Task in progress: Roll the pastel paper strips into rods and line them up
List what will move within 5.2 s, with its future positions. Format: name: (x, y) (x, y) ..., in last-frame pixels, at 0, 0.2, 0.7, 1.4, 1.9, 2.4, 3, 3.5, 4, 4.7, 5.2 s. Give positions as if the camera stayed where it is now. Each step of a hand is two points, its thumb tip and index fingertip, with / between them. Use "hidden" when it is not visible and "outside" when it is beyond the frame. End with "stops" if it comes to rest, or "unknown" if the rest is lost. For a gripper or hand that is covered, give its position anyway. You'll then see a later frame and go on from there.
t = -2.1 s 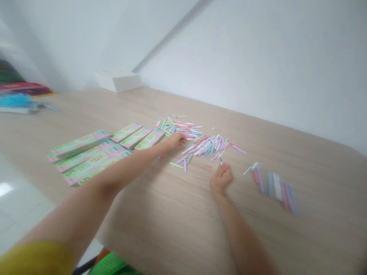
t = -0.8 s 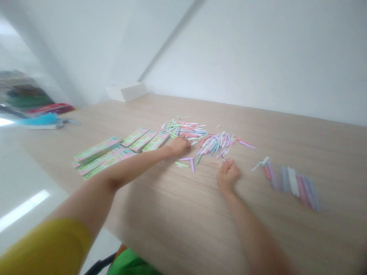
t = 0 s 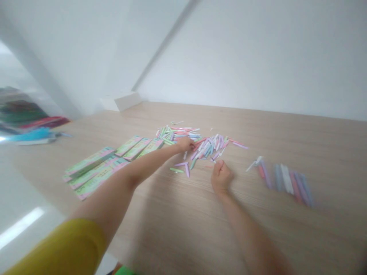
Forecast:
purple pen barrel with refill: (216, 163) (215, 163) (215, 163) (198, 171) (199, 173) (199, 175) (199, 175) (198, 175) (197, 174) (197, 175) (240, 167)
left hand: (192, 147)/(195, 148) (193, 148)/(195, 149) (194, 148)/(195, 149) (189, 167)/(188, 168) (189, 169)/(189, 170) (188, 168)/(189, 172) (188, 168)/(189, 173) (188, 169)/(189, 171) (193, 171)/(193, 172) (187, 168)/(188, 160) (166, 158)/(171, 155)
right hand: (220, 162)/(214, 168) (219, 162)/(213, 168) (219, 162)/(214, 168) (202, 167)/(203, 174) (203, 170)/(204, 177) (203, 172)/(205, 179) (203, 172)/(205, 179) (202, 172)/(204, 180) (201, 170)/(202, 178) (201, 169)/(198, 177) (252, 160)/(234, 153)

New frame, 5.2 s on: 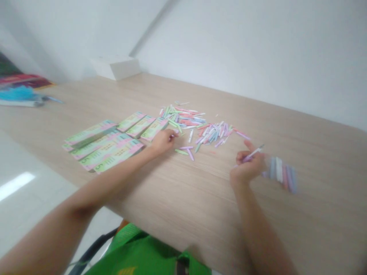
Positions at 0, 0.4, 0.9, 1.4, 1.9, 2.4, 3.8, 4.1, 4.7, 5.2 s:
purple pen barrel with refill: (249, 157) (248, 161) (222, 159) (208, 166) (204, 171) (204, 173) (197, 181) (196, 182) (204, 186) (202, 186)
short purple pen tube: (186, 147) (186, 147) (189, 148) (190, 167) (188, 169) (187, 170) (190, 175) (192, 178) (199, 170) (194, 177)
left hand: (172, 140)/(177, 137) (180, 142)/(181, 141) (187, 148)/(186, 148) (191, 169)/(194, 171) (188, 171)/(194, 175) (188, 171)/(193, 176) (192, 176)/(199, 162) (196, 173)/(199, 176) (197, 160)/(208, 154) (195, 180)/(190, 192)
right hand: (263, 152)/(245, 143) (246, 163)/(242, 151) (221, 164)/(221, 158) (210, 166)/(207, 167) (206, 171)/(205, 174) (206, 172)/(205, 174) (194, 184)/(196, 166) (194, 179)/(195, 178) (206, 178)/(202, 167) (203, 190)/(201, 173)

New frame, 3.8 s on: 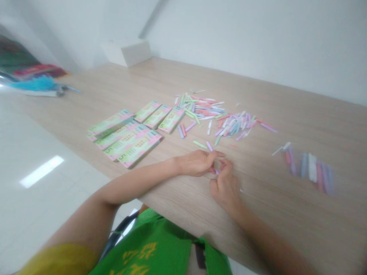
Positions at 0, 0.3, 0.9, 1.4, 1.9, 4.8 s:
purple pen barrel with refill: (220, 176) (220, 177) (230, 183) (228, 182) (227, 185) (228, 196)
short purple pen tube: (216, 170) (218, 174) (228, 166) (223, 174) (224, 184) (224, 198)
left hand: (216, 171)/(224, 157) (222, 169)/(225, 171) (225, 155)/(237, 149) (224, 177)/(218, 189) (216, 182)/(216, 178) (223, 197)/(211, 196)
right hand: (216, 179)/(219, 161) (218, 174)/(218, 173) (235, 175)/(228, 163) (228, 186)/(225, 168) (231, 188)/(222, 176) (218, 192)/(213, 182)

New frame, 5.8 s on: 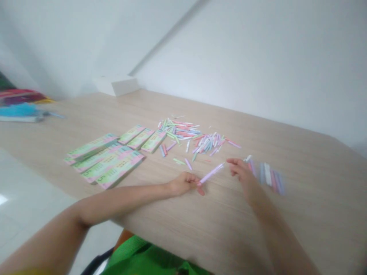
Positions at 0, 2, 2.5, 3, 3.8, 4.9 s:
purple pen barrel with refill: (211, 173) hidden (293, 192) stops
left hand: (204, 185)/(203, 192) (168, 152)/(174, 151) (164, 149)/(168, 149) (173, 157)/(174, 151) (173, 132)/(176, 131) (186, 138)/(185, 137)

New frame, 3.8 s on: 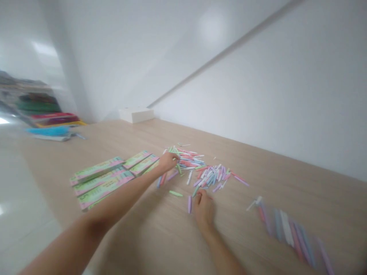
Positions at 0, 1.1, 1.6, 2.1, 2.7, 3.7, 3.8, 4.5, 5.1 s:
light blue pen tube: hidden hidden (206, 195) (207, 191) (206, 187) (197, 201) stops
light blue pen tube: hidden hidden hidden hidden hidden hidden (197, 172) (163, 198) (189, 224)
left hand: (175, 161)/(179, 161) (188, 168)/(187, 168) (198, 198)/(202, 179) (175, 176)/(177, 175) (177, 185)/(180, 185) (177, 185)/(180, 184) (177, 184)/(180, 184) (193, 208)/(196, 206) (178, 181)/(179, 181)
right hand: (201, 196)/(198, 195) (200, 195)/(197, 194) (198, 197)/(197, 193) (219, 188)/(219, 190) (215, 190)/(216, 185) (210, 179)/(211, 177) (210, 179)/(210, 177) (193, 219)/(194, 216) (226, 256)/(224, 258)

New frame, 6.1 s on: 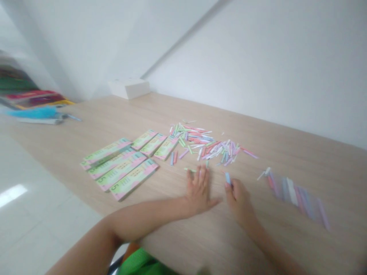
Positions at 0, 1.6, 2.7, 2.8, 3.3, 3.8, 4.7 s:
light blue pen tube: (228, 180) (261, 209) (257, 195) (257, 194) (251, 191) (237, 194) (261, 216)
light green pen tube: (190, 170) hidden hidden hidden hidden (203, 164) hidden
left hand: (218, 193)/(210, 167) (197, 158)/(199, 157) (218, 160)/(221, 161) (218, 161)/(221, 161) (213, 170)/(214, 170) (213, 187)/(216, 187) (213, 175)/(211, 170)
right hand: (227, 185)/(227, 189) (225, 191)/(223, 195) (233, 183)/(229, 185) (233, 184)/(228, 185) (231, 185)/(228, 185) (227, 187)/(223, 188) (227, 195)/(228, 195)

